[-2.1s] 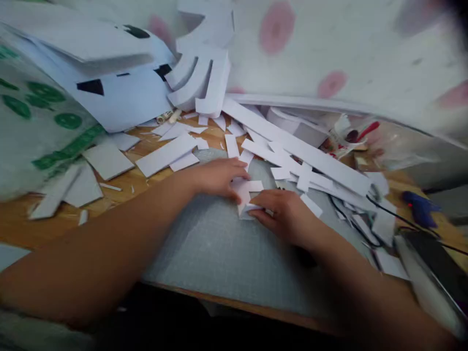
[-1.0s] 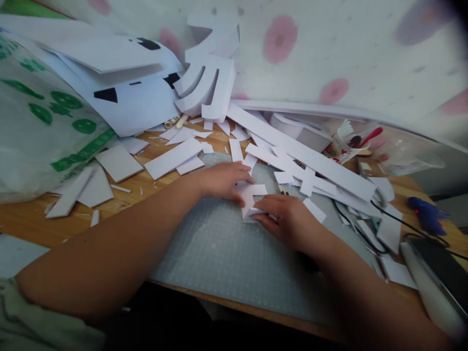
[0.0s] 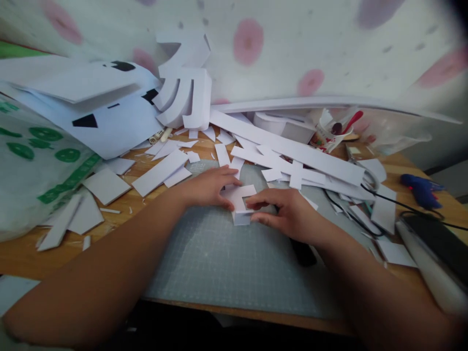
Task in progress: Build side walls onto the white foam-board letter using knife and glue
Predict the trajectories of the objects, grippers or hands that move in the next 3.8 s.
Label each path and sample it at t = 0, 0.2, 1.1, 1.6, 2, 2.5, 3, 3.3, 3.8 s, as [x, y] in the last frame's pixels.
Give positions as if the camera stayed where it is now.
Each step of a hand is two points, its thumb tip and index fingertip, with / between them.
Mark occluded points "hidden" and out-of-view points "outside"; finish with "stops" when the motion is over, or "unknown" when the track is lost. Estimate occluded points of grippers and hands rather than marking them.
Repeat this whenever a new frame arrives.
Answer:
white foam-board letter with crossbar and branches: [237, 196] [236, 197] [235, 196] [227, 195] [222, 208] [215, 226] [202, 235] [196, 228] [212, 224]
left hand: [233, 210]/[240, 185] [233, 210]/[241, 184] [232, 210]/[240, 185] [225, 219]/[237, 189] unknown
right hand: [252, 218]/[246, 209] [248, 220]/[241, 220] [246, 220]/[246, 220] [277, 177]/[270, 181] [273, 183]/[267, 184] [268, 197]/[262, 192] [269, 191]/[264, 190] [273, 185]/[267, 185] [238, 250]/[223, 228]

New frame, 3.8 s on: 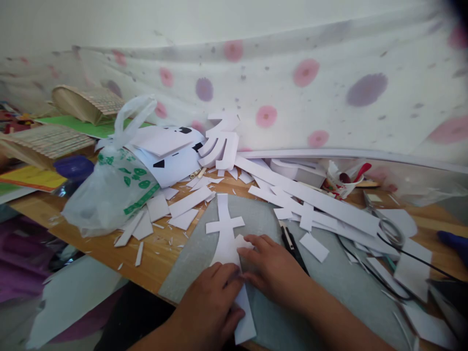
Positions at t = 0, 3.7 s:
white foam-board letter with crossbar and branches: [228, 255] [236, 264]

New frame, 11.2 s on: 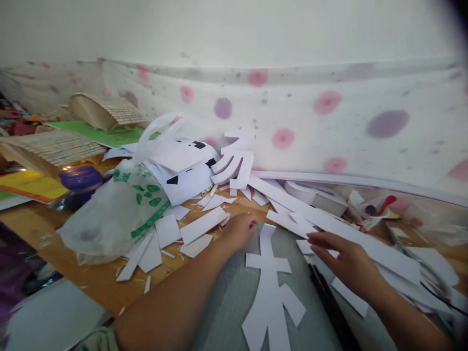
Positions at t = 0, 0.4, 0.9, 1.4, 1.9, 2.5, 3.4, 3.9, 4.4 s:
white foam-board letter with crossbar and branches: [269, 294] [269, 294] [269, 294] [269, 294] [269, 294] [275, 305] [288, 333] stops
rectangular white foam-board strip: [203, 224] [217, 216] [268, 241] [289, 261] [303, 274] [300, 281] [281, 286] [278, 283] [278, 285]
left hand: [251, 225]/[256, 224] [218, 226]/[221, 206] [265, 217]/[267, 197] [289, 235]/[279, 221] [257, 223]/[257, 222] [255, 274]/[254, 262] [246, 244]/[251, 245] [250, 246]/[252, 246] [252, 247]/[253, 247]
right hand: [314, 246]/[308, 238] [327, 271]/[321, 264] [335, 278]/[325, 267] [295, 347]/[290, 278] [310, 315]/[303, 288] [309, 324]/[300, 296] [299, 327]/[287, 308] [294, 329]/[285, 304] [295, 331]/[285, 304]

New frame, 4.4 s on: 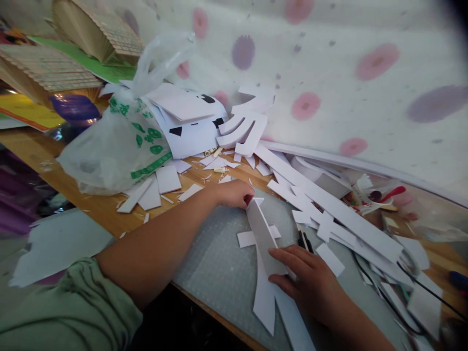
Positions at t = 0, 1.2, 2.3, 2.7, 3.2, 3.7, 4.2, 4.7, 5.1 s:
rectangular white foam-board strip: [265, 239] [265, 239] [265, 240] [265, 240] [265, 239] [266, 241] [265, 240] [302, 227] [292, 199]
left hand: [245, 208]/[246, 208] [246, 208]/[247, 211] [244, 208]/[245, 211] [255, 200]/[244, 210] [258, 199]/[245, 209] [258, 199]/[247, 209] [264, 202]/[246, 210] [266, 182]/[267, 185] [302, 209]/[298, 184]
right hand: [274, 273]/[269, 254] [275, 273]/[266, 253] [274, 273]/[266, 253] [273, 273]/[266, 252] [273, 273]/[267, 253] [274, 275]/[266, 253] [274, 273]/[265, 254] [327, 258]/[325, 243] [337, 233]/[328, 218]

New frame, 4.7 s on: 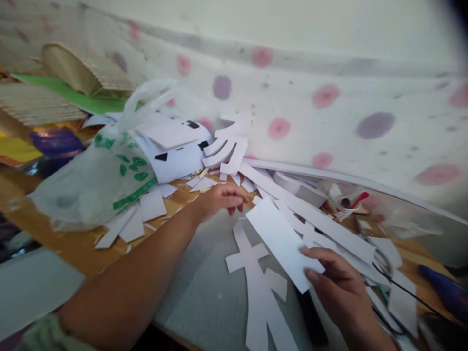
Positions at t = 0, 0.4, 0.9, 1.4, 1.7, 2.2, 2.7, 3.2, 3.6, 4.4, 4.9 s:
rectangular white foam-board strip: [284, 243] [266, 220] [275, 231] [284, 250] [286, 255] [288, 259] [299, 282] [277, 234] [293, 254] [293, 255] [296, 263]
black utility knife: [311, 314] [311, 314] [319, 281] [332, 265] [328, 265] [325, 257] [312, 241] [337, 254] [346, 255] [322, 255] [314, 248]
left hand: [247, 203]/[250, 205] [270, 230]/[273, 204] [286, 255]/[278, 221] [296, 279]/[287, 237] [301, 289]/[289, 243] [300, 293]/[292, 247] [316, 326]/[302, 260] [281, 249]/[276, 218] [300, 255]/[290, 257] [313, 292]/[293, 243] [318, 306]/[296, 247]
right hand: [308, 271]/[304, 256] [313, 245]/[306, 230] [298, 267]/[294, 254] [310, 264]/[302, 251] [312, 259]/[303, 255] [312, 252]/[302, 248] [304, 242]/[296, 238] [306, 245]/[300, 245] [310, 249]/[308, 250] [307, 255]/[300, 252] [304, 247]/[299, 245]

